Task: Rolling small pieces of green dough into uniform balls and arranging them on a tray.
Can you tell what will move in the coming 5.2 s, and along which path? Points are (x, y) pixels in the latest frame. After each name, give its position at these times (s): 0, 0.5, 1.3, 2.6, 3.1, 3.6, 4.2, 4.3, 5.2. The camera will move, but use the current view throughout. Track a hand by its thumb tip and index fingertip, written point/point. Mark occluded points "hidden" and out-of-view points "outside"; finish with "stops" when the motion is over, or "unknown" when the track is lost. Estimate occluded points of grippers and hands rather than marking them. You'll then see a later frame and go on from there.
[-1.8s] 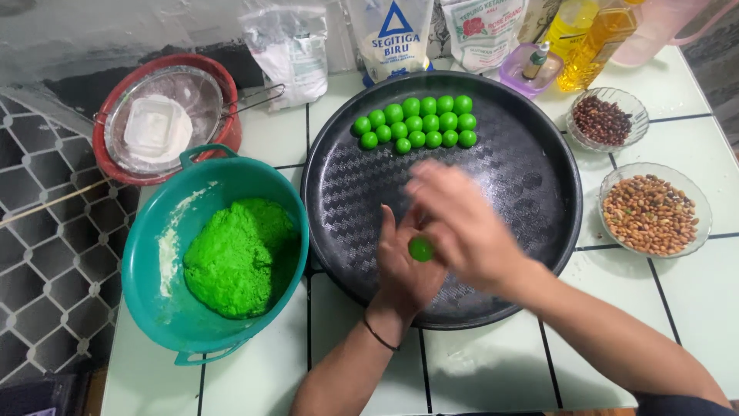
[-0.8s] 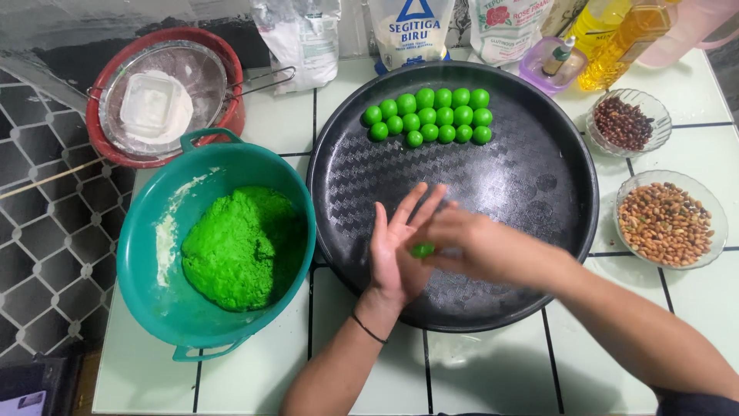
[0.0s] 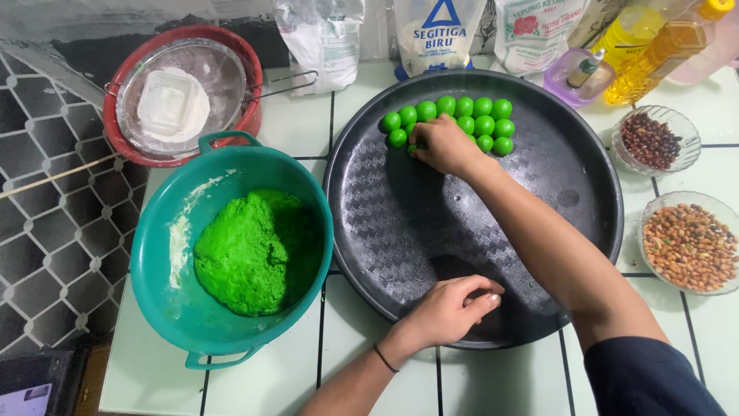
pliable piece of green dough: hidden hidden hidden hidden (258, 256) (256, 267) (268, 265) (275, 253) (334, 231)
left hand: (494, 300)/(501, 294) (489, 296)/(499, 293) (417, 211)/(467, 192) (230, 284)/(236, 260) (231, 286)/(209, 256) (246, 290)/(235, 269) (247, 291)/(244, 284) (245, 288)/(242, 283) (240, 287)/(239, 273)
right hand: (415, 154)/(412, 142) (414, 156)/(416, 136) (441, 273)/(429, 230) (287, 240)/(290, 243) (259, 251)/(237, 225) (249, 283)/(251, 253) (260, 278)/(258, 259) (260, 265)/(256, 250) (328, 224)/(309, 216)

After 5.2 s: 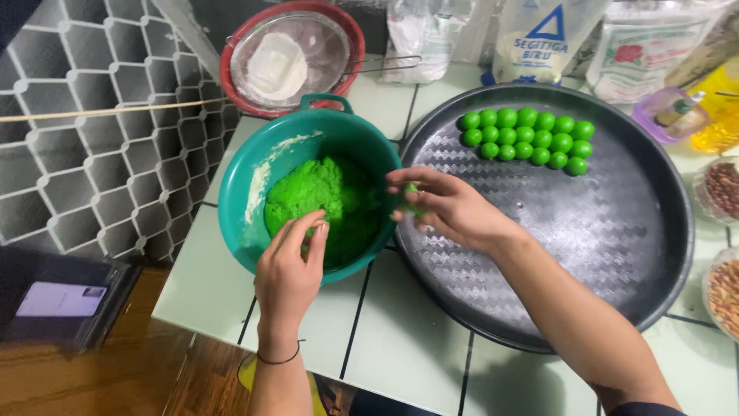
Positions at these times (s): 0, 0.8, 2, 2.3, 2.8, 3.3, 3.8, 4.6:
pliable piece of green dough: (413, 200) (539, 202) (543, 235) (551, 240) (551, 235) (541, 250) (516, 253) (481, 232)
left hand: (324, 227)/(325, 215) (538, 207)/(546, 188) (541, 241)/(559, 218) (544, 251)/(553, 219) (539, 240)/(538, 217) (537, 256)/(538, 242) (530, 263)/(529, 251) (485, 233)/(483, 227)
right hand: (411, 192)/(393, 182) (599, 233)/(586, 201) (595, 260)/(610, 199) (576, 238)/(610, 204) (561, 249)/(567, 225) (550, 263)/(551, 244) (543, 272)/(540, 252) (482, 222)/(481, 205)

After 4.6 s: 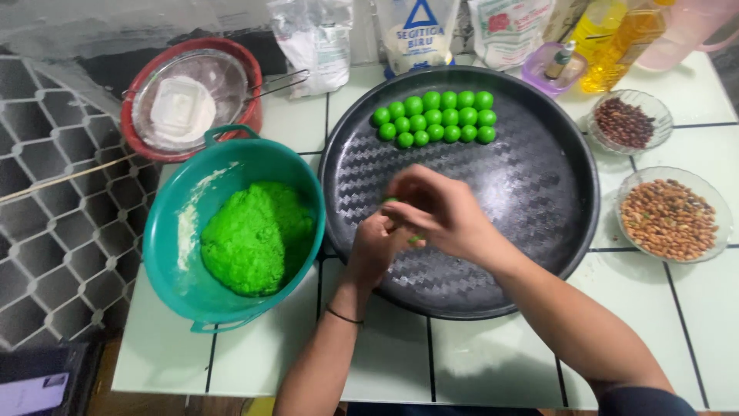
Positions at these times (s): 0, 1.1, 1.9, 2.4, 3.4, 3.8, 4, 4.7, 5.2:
pliable piece of green dough: (402, 220) (486, 166) (442, 167) (456, 156) (457, 168) (459, 159) (451, 165) (459, 153) (457, 158)
left hand: (413, 219)/(412, 214) (463, 165)/(464, 154) (443, 171)/(440, 162) (445, 168)/(444, 157) (448, 161)/(443, 135) (450, 160)/(450, 155) (471, 175)/(458, 145) (444, 164)/(443, 146) (453, 174)/(449, 138)
right hand: (388, 212)/(384, 197) (477, 179)/(473, 156) (456, 173)/(448, 160) (476, 154)/(468, 130) (473, 165)/(462, 150) (465, 168)/(459, 146) (473, 161)/(462, 148) (483, 152)/(478, 134) (476, 162)/(464, 139)

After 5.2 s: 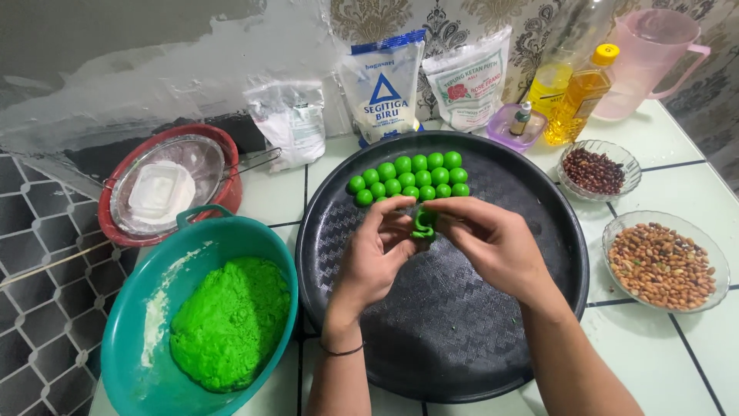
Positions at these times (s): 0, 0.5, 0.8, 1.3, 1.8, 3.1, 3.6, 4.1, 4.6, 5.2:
left hand: (422, 240)/(414, 204) (418, 224)/(412, 212) (421, 231)/(419, 216) (421, 229)/(417, 211) (415, 230)/(416, 219) (418, 229)/(422, 217) (429, 225)/(424, 213) (419, 216)/(418, 222) (424, 225)/(424, 211) (420, 237)/(417, 225)
right hand: (443, 227)/(427, 205) (437, 229)/(424, 210) (440, 225)/(427, 205) (437, 235)/(421, 214) (448, 223)/(433, 209) (428, 227)/(423, 216) (438, 217)/(425, 206) (434, 230)/(422, 214) (439, 228)/(429, 210) (442, 231)/(433, 217)

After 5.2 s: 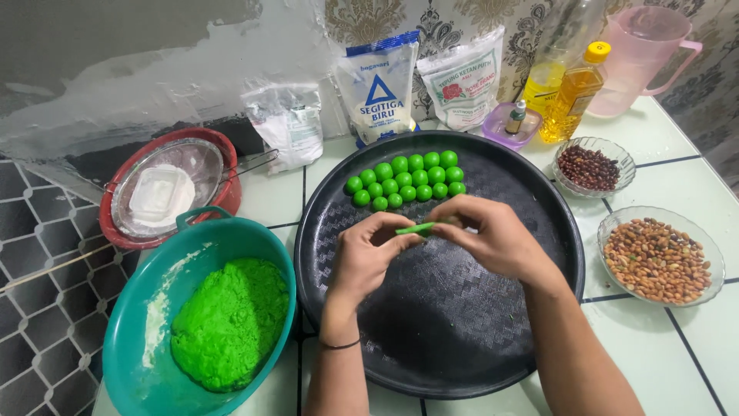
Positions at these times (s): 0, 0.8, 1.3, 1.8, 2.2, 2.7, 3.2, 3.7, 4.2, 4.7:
pliable piece of green dough: (417, 229) (427, 222) (422, 219) (421, 220) (415, 222) (419, 219) (424, 215) (414, 227) (426, 222) (421, 224)
left hand: (416, 233)/(413, 222) (429, 239)/(414, 193) (420, 225)/(415, 211) (428, 230)/(420, 205) (417, 222)/(413, 219) (407, 226)/(405, 213) (407, 235)/(405, 220) (419, 232)/(410, 205) (419, 226)/(415, 215) (425, 234)/(418, 216)
right hand: (438, 227)/(428, 213) (446, 223)/(425, 204) (442, 230)/(425, 206) (438, 229)/(423, 209) (431, 233)/(421, 211) (445, 217)/(438, 197) (449, 207)/(451, 183) (421, 237)/(409, 209) (424, 229)/(413, 215) (430, 233)/(423, 214)

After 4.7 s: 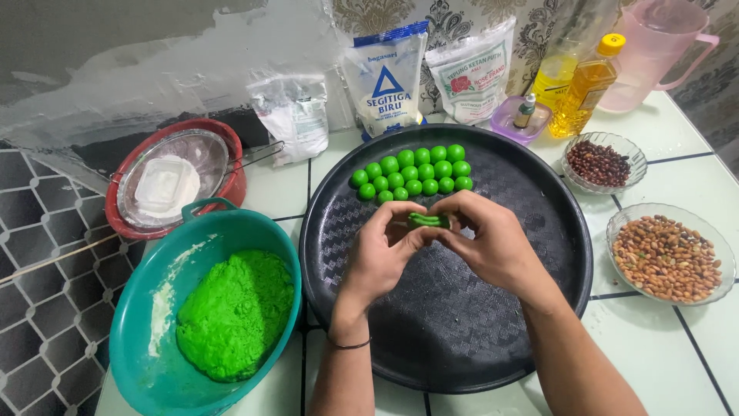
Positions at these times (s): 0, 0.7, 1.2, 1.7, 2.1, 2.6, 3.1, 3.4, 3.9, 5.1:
left hand: (433, 230)/(425, 211) (430, 226)/(423, 214) (421, 226)/(419, 219) (394, 217)/(397, 201) (421, 237)/(417, 223) (423, 226)/(417, 202) (431, 228)/(421, 204) (420, 217)/(416, 212) (435, 230)/(428, 219) (420, 235)/(418, 219)
right hand: (437, 229)/(430, 209) (444, 217)/(430, 196) (448, 220)/(438, 206) (462, 207)/(455, 188) (456, 203)/(454, 180) (430, 232)/(420, 196) (444, 226)/(429, 202) (432, 236)/(421, 203) (448, 222)/(437, 196) (462, 200)/(460, 181)

